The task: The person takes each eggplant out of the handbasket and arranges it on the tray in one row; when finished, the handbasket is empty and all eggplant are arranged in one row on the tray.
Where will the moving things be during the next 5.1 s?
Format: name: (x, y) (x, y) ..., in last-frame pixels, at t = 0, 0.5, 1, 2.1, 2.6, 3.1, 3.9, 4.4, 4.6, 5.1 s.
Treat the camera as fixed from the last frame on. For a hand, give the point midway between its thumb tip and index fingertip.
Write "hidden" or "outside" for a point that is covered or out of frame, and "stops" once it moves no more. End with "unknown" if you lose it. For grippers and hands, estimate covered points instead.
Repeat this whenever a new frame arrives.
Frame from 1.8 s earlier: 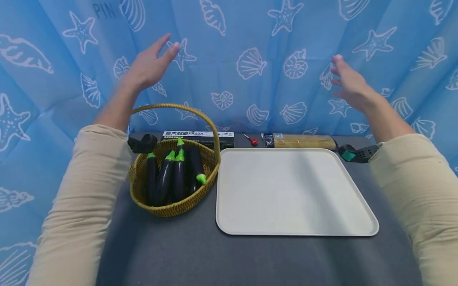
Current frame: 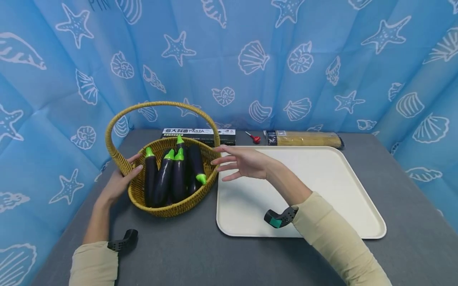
purple eggplant with green stem: (197, 163) (197, 163) (193, 166) (190, 165) (188, 153) (191, 161) (234, 176) (228, 179) stops
right hand: (223, 148) (200, 145) (198, 147) (195, 156) (194, 146) (199, 151) (239, 167) (234, 169) (232, 170) (230, 171)

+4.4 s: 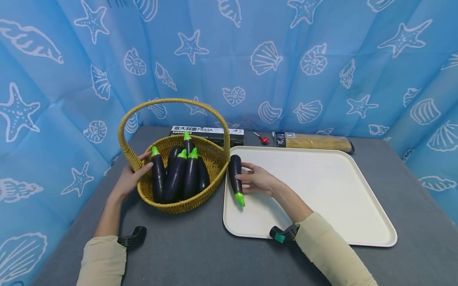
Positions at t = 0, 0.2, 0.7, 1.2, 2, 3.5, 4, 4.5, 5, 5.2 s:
right hand: (243, 170) (240, 170) (239, 171) (241, 171) (242, 172) (228, 161) (209, 156) (198, 159) (189, 165) (189, 166)

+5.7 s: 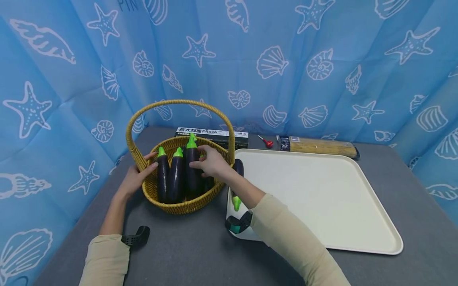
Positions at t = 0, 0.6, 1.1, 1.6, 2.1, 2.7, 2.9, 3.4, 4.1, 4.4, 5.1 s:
purple eggplant with green stem: (193, 168) (198, 162) (222, 180) (245, 190) (253, 183) (250, 184) stops
right hand: (198, 156) (206, 149) (227, 165) (250, 175) (259, 171) stops

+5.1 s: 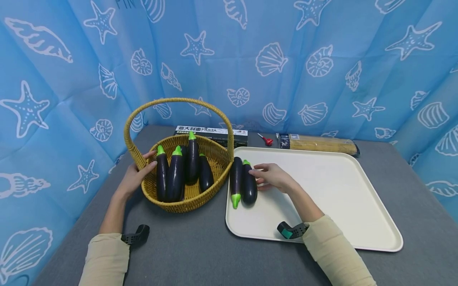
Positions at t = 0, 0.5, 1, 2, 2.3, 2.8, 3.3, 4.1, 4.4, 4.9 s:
purple eggplant with green stem: (175, 175) (175, 175) (175, 175) (175, 175) (174, 175) (175, 175) (177, 169) (207, 173) (224, 179) (254, 176)
right hand: (257, 169) (260, 159) (233, 165) (186, 166) (180, 167) (180, 170) (184, 162) (214, 167) (231, 172) (259, 170)

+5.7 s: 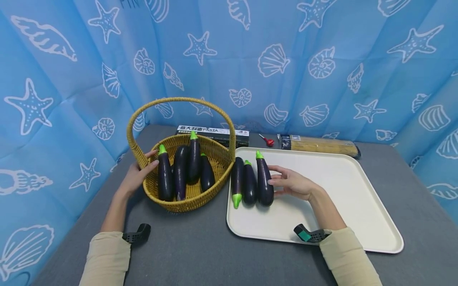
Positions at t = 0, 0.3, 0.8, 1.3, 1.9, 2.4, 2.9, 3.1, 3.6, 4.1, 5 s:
right hand: (271, 174) (271, 173) (268, 177) (268, 177) (271, 173) (271, 165) (242, 161) (228, 159) (208, 152) (209, 149) (207, 165)

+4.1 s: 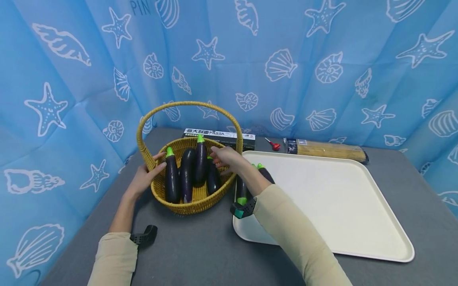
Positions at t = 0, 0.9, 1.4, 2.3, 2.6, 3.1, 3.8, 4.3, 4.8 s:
purple eggplant with green stem: (213, 177) (212, 177) (213, 173) (212, 164) (215, 169) (235, 183) (271, 194) (287, 189) (284, 188)
right hand: (216, 152) (214, 168) (216, 158) (214, 144) (216, 148) (233, 163) (269, 175) (287, 172) (283, 170)

